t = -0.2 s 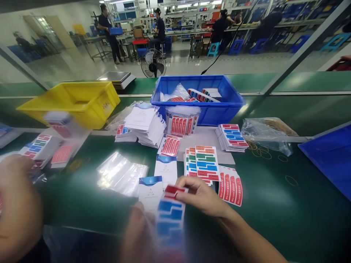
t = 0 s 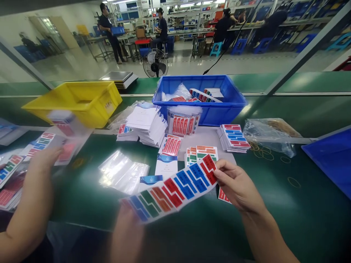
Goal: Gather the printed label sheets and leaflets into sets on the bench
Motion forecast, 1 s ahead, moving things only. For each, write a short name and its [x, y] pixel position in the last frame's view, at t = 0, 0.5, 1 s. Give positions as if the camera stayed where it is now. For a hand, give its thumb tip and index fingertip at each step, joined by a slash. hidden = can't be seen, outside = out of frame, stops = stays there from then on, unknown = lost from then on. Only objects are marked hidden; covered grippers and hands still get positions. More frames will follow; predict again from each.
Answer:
long multicolored label strip: [171, 191] [175, 205] [181, 225]
white leaflet with blue header: [151, 184] [151, 184] [152, 199]
left hand: [132, 207]/[134, 200] [153, 207]/[152, 200] [150, 200]/[147, 195]
right hand: [206, 169]/[208, 175] [186, 205]/[177, 204] [188, 209]/[188, 216]

